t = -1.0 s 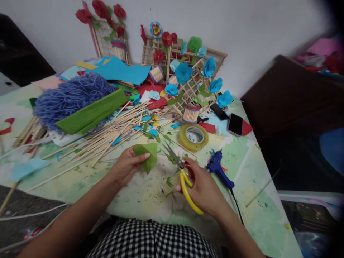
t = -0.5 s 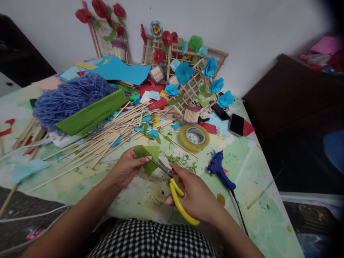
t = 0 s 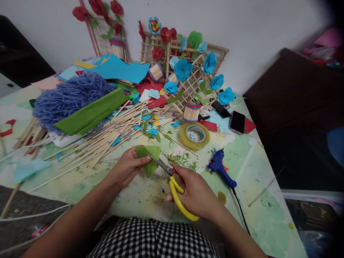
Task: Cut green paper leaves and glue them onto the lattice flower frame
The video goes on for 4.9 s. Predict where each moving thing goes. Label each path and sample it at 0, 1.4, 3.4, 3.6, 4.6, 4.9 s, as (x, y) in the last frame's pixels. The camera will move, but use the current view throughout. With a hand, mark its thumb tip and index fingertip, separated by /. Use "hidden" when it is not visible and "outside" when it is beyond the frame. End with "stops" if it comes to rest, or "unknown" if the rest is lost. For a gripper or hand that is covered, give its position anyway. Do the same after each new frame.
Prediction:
yellow and red handled scissors: (172, 174) (171, 174) (253, 183) (237, 171) (189, 161) (188, 157)
larger green paper piece: (149, 158) (149, 163) (130, 157) stops
left hand: (154, 158)/(152, 151) (155, 158)/(153, 157) (162, 154)/(164, 158) (162, 153)/(163, 155) (160, 155)/(163, 157) (164, 158)/(167, 159)
right hand: (168, 194)/(170, 162) (167, 189)/(169, 165) (235, 181)/(233, 154) (227, 176)/(230, 155) (187, 169)/(191, 152) (179, 161)/(185, 149)

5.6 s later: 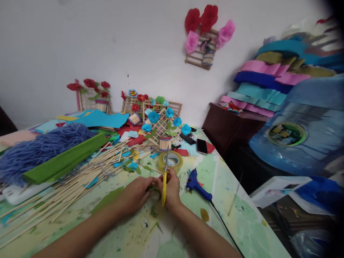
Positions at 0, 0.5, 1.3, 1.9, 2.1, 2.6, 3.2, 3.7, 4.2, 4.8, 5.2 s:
yellow and red handled scissors: (166, 173) (165, 180) (170, 176) (174, 174) (166, 178) (168, 178) (166, 180) (162, 183) (166, 180) (162, 187) (162, 188)
small green paper leaf: hidden hidden hidden (152, 183) (154, 188) (155, 189) (156, 189) (154, 189) (153, 188) (142, 176) (142, 175)
left hand: (149, 191)/(155, 188) (147, 191)/(150, 195) (149, 182)/(151, 174) (152, 183)/(154, 180) (155, 189)/(157, 186) (155, 188)/(158, 185) (157, 192)/(156, 187) (156, 188)/(152, 187) (155, 191)/(153, 180) (147, 178)/(146, 168) (148, 179)/(146, 167)
right hand: (157, 178)/(161, 169) (159, 182)/(161, 172) (162, 179)/(165, 171) (161, 179)/(169, 168) (154, 188)/(161, 176) (157, 185)/(162, 175) (156, 190)/(160, 176) (152, 193)/(158, 177) (156, 187)/(161, 174) (157, 197)/(161, 177) (154, 200)/(160, 178)

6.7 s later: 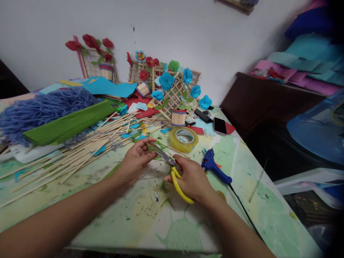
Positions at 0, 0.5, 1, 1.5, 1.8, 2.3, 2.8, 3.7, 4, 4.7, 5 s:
small green paper leaf: (151, 148) (150, 147) (151, 146) (151, 146) (152, 147) (152, 148) (152, 146) (152, 144) (152, 145) (153, 148) (168, 168)
left hand: (160, 152)/(155, 141) (159, 151)/(154, 138) (158, 149)/(153, 136) (157, 149)/(153, 136) (157, 151)/(154, 137) (158, 151)/(154, 137) (157, 150)/(154, 136) (155, 147)/(151, 135) (155, 147)/(152, 135) (157, 150)/(155, 137) (168, 170)/(166, 151)

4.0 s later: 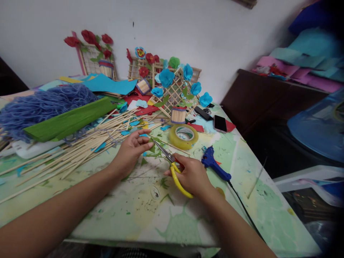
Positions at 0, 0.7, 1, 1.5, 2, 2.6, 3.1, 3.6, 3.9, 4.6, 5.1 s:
small green paper leaf: (152, 141) (153, 144) (168, 165) (170, 170) (166, 165) (152, 144) (152, 146) (152, 146) (152, 146) (151, 146) (148, 149)
left hand: (155, 143)/(151, 132) (157, 146)/(155, 134) (167, 166)/(166, 148) (169, 176)/(171, 152) (168, 169)/(166, 148) (158, 147)/(153, 134) (159, 148)/(154, 133) (159, 148)/(154, 133) (157, 148)/(153, 133) (155, 150)/(154, 134) (151, 154)/(154, 137)
right hand: (167, 169)/(171, 162) (168, 169)/(171, 163) (167, 167)/(170, 154) (171, 171)/(167, 157) (170, 171)/(167, 156) (169, 170)/(174, 151) (167, 173)/(172, 153) (167, 172)/(171, 159) (167, 171)/(171, 162) (167, 172)/(172, 167) (166, 174)/(172, 170)

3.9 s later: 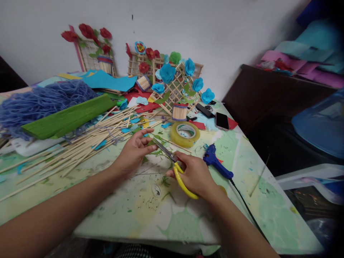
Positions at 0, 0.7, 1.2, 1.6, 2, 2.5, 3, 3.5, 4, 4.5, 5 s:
yellow and red handled scissors: (175, 161) (175, 162) (173, 165) (174, 164) (174, 163) (173, 164) (172, 165) (172, 166) (172, 166) (177, 159) (175, 161)
small green paper leaf: (153, 143) (152, 144) (149, 146) (149, 145) (151, 146) (150, 149) (149, 152) (147, 154) (146, 155) (151, 143) (154, 145)
left hand: (159, 146)/(154, 130) (156, 148)/(155, 132) (152, 152)/(155, 134) (153, 149)/(155, 132) (152, 145)/(153, 128) (152, 150)/(156, 130) (150, 152)/(155, 131) (149, 153)/(156, 132) (149, 155)/(156, 135) (152, 145)/(153, 130) (154, 145)/(155, 134)
right hand: (169, 169)/(173, 160) (169, 170)/(173, 165) (168, 172)/(173, 168) (168, 170)/(174, 168) (168, 169)/(175, 169) (167, 172)/(173, 165) (165, 175)/(173, 170) (165, 176)/(175, 173) (164, 176)/(174, 172) (171, 165)/(176, 158) (169, 169)/(173, 155)

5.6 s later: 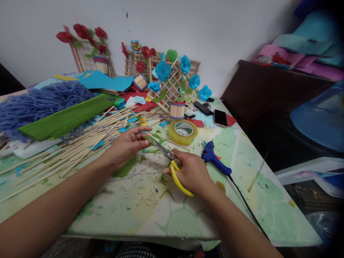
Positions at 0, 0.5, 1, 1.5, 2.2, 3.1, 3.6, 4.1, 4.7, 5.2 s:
small green paper leaf: (148, 139) (144, 133) (143, 134) (151, 142) (150, 143) (149, 144) (150, 144) (149, 144) (151, 143) (149, 145)
left hand: (152, 142)/(152, 129) (143, 133)/(140, 121) (143, 133)/(141, 125) (154, 145)/(153, 134) (154, 147)/(155, 134) (154, 146)/(155, 134) (153, 147)/(155, 135) (153, 147)/(154, 134) (153, 145)/(153, 133) (153, 149)/(154, 133)

